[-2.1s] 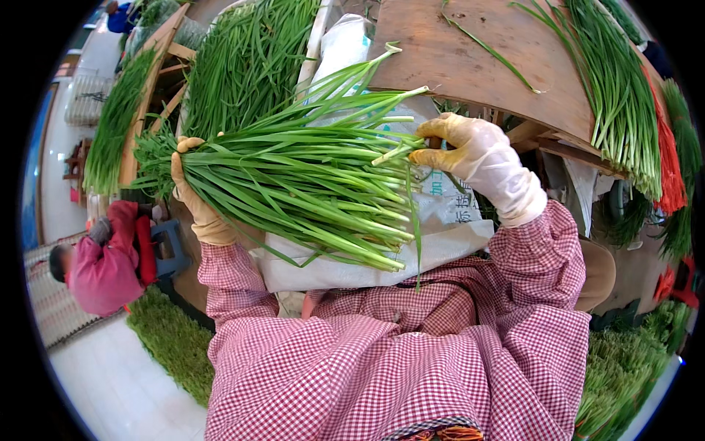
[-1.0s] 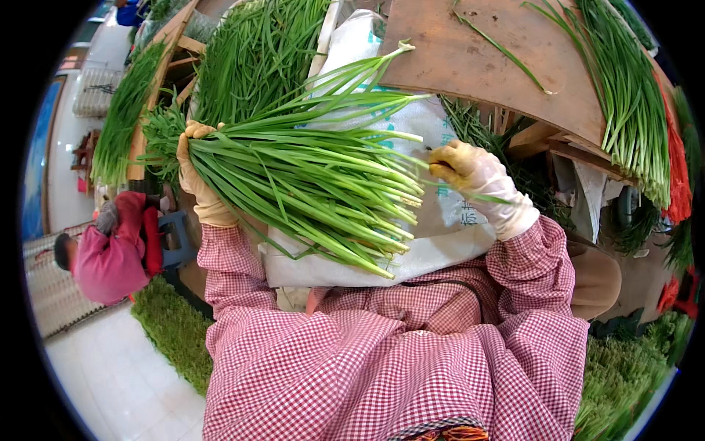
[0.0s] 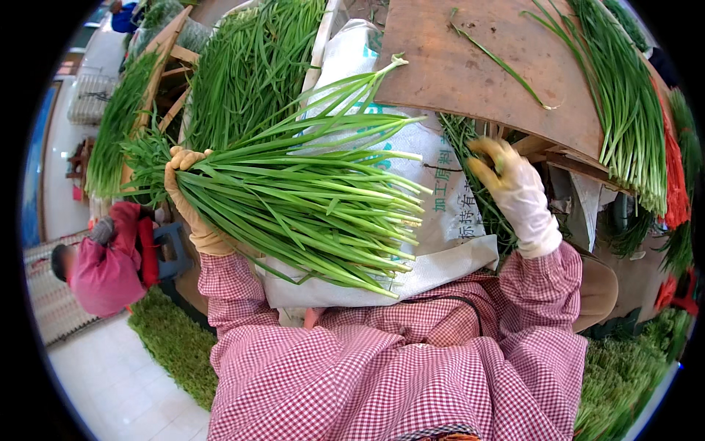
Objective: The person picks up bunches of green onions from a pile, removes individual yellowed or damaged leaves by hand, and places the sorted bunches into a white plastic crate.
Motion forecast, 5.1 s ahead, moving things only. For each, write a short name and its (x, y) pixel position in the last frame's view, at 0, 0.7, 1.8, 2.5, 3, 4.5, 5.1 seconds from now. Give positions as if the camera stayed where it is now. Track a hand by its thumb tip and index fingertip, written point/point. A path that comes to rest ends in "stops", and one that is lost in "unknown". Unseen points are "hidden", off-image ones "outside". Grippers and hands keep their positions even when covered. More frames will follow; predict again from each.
bunch of green onions: (297, 196) (254, 240) (294, 202) (292, 212) (296, 212) (290, 167) (322, 167)
left hand: (170, 166)/(174, 150) (78, 221)/(77, 189) (163, 155)/(168, 135) (165, 157)/(163, 154) (177, 175)/(176, 170) (178, 156)/(161, 134) (197, 154)/(204, 137)
right hand: (473, 164)/(475, 145) (421, 187)/(413, 177) (417, 143)/(403, 151) (425, 153)/(410, 159) (454, 174)/(436, 170) (443, 135)/(423, 122) (476, 130)/(464, 125)

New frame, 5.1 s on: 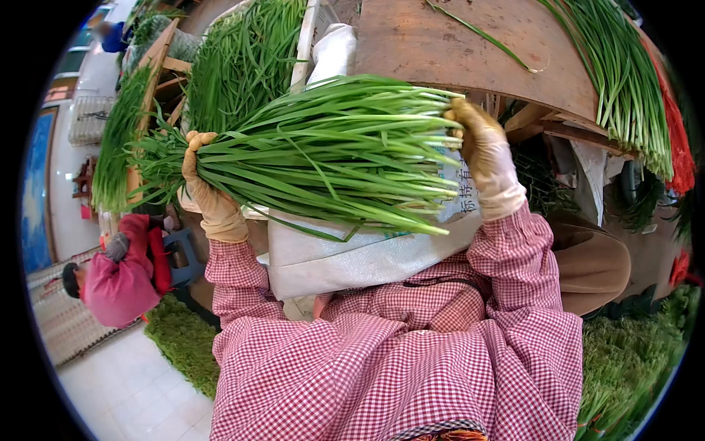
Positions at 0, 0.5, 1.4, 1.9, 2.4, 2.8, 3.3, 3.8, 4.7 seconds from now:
bunch of green onions: (314, 157) (302, 165) (306, 175) (284, 168) (286, 165) (302, 168) (302, 173) (302, 177) (286, 150)
small handful of damaged leaves: hidden hidden hidden hidden hidden (424, 68) (457, 129) (392, 163) (456, 89)
left hand: (193, 156)/(198, 139) (179, 176)/(170, 154) (188, 160)/(192, 145) (169, 154)/(174, 134) (175, 146)/(178, 135) (186, 155)/(194, 141) (192, 160)/(198, 146) (192, 164)/(200, 152) (167, 146)/(161, 132)
right hand: (461, 102)/(450, 100) (419, 159)/(427, 144) (457, 150)/(456, 135) (380, 140)/(380, 122) (368, 148)/(374, 130) (445, 106)/(424, 122) (401, 170)/(401, 159) (442, 141)/(428, 137) (427, 115)/(416, 132)

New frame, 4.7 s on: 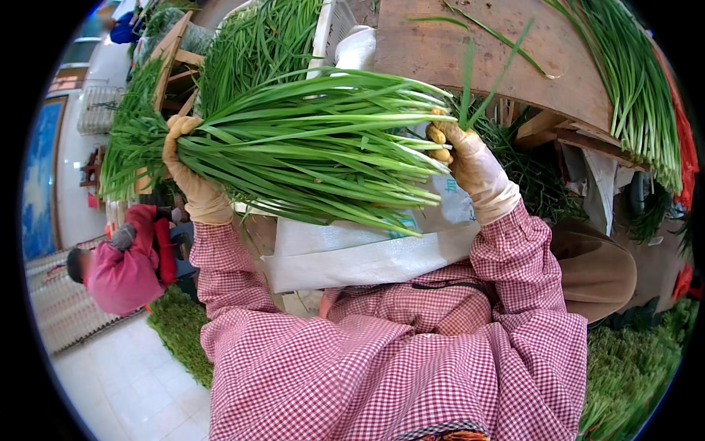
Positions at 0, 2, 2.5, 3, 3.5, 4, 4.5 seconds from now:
bunch of green onions: (300, 147) (285, 143) (284, 144) (301, 149) (290, 147) (294, 77) (291, 65)
small handful of damaged leaves: (474, 94) (437, 100) (445, 96) (504, 127) (466, 117) (539, 173) (513, 137)
left hand: (179, 138)/(172, 125) (168, 122)/(178, 106) (165, 125)/(174, 110) (177, 139)/(184, 126) (160, 140)/(170, 122) (108, 55)/(131, 26) (83, 59)/(98, 35)
right hand: (444, 118)/(432, 135) (393, 112)/(385, 123) (386, 120)/(377, 119) (524, 159)/(512, 152) (430, 140)/(406, 138) (555, 120)/(533, 126) (490, 147)/(436, 124)

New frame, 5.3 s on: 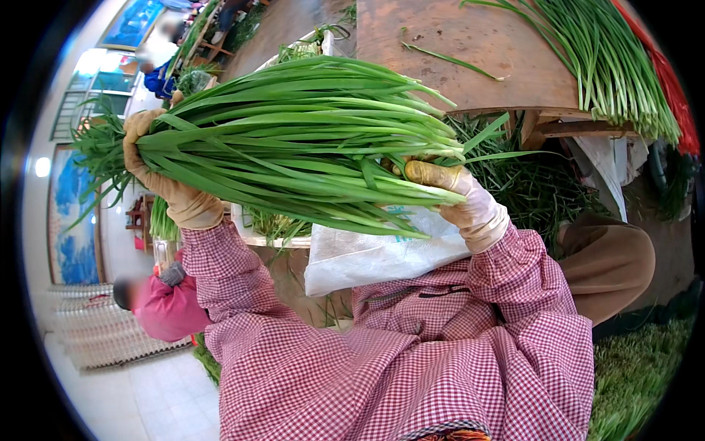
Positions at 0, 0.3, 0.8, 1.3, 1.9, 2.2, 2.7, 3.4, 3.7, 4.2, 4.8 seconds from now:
bunch of green onions: (286, 143) (287, 148) (267, 139) (263, 133) (252, 130) (247, 131) (245, 137) (232, 131) (241, 132) (231, 116) (235, 75)
small handful of damaged leaves: (485, 143) (484, 148) (487, 152) (444, 134) (474, 121) (404, 150) (517, 160) (418, 143) (530, 165) (453, 113) (415, 105)
left hand: (141, 134)/(144, 125) (141, 136)/(149, 124) (179, 139)/(158, 126) (139, 134)/(146, 119) (142, 124)/(151, 110) (136, 117)/(146, 101) (145, 126)/(140, 108) (119, 117)/(134, 98) (140, 125)/(139, 112) (106, 116)/(114, 97) (112, 82)/(122, 68)
right hand: (414, 172)/(393, 149) (432, 167)/(403, 156) (463, 150)/(447, 147) (408, 140)/(393, 154) (377, 126)/(372, 110) (349, 117)/(349, 107) (493, 143)/(483, 148) (383, 109)/(381, 100) (506, 131)/(494, 132) (396, 126)/(385, 150) (351, 140)/(343, 152)

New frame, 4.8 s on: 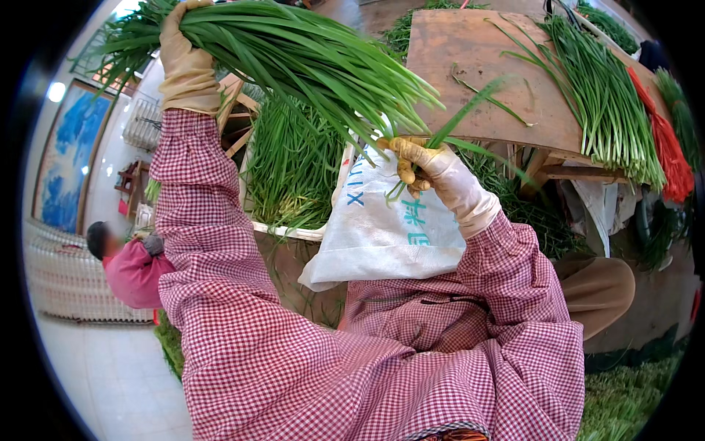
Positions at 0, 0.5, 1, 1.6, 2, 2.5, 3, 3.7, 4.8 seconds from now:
bunch of green onions: (292, 57) (303, 62) (286, 70) (275, 61) (273, 59) (295, 56) (341, 18) (312, 45) (312, 78)
small handful of damaged leaves: (457, 123) (463, 118) (472, 117) hidden hidden hidden hidden hidden hidden
left hand: (178, 16)/(191, 7) (200, 16)/(212, 11) (173, 28)/(187, 20) (168, 19)/(183, 10) (154, 29)/(168, 19) (183, 3)/outside outside outside (180, 18)/(181, 23)
right hand: (401, 138)/(383, 150) (409, 142)/(390, 159) (420, 159)/(416, 175) (415, 145)/(417, 130) (449, 202)/(454, 195) (381, 161)/(372, 155) (333, 154)/(334, 147) (461, 119)/(442, 115) (427, 117)/(431, 107)

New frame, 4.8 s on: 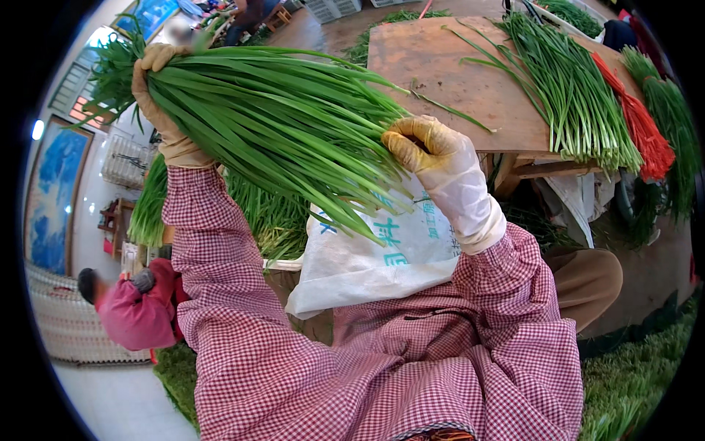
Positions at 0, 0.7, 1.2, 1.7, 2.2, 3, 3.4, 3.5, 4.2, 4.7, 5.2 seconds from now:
bunch of green onions: (270, 116) (259, 129) (262, 137) (259, 135) (259, 129) (227, 156) (195, 182) (194, 187) (395, 80) (422, 81) (423, 87)
thin stray green onion stalk: (453, 111) (453, 111) (453, 111) (453, 111) (453, 111) (453, 111) (442, 106) (425, 92) hidden hidden hidden
left hand: (140, 67)/(141, 72) (125, 88)/(128, 81) (121, 87)/(126, 82) (120, 84)/(124, 76) (129, 72)/(133, 64) (99, 141)/(97, 136) (78, 186)/(80, 183) (82, 181)/(84, 178) outside (352, 30)/(357, 35) (385, 110)/(360, 91)
right hand: (384, 144)/(387, 132) (439, 173)/(438, 156) (450, 166)/(443, 175) (407, 167)/(406, 158) (390, 158)/(393, 154) (486, 252)/(489, 243) (448, 96)/(455, 73) (435, 89)/(442, 69) (532, 104)/(465, 116) (472, 120)/(486, 103) (496, 113)/(509, 99)

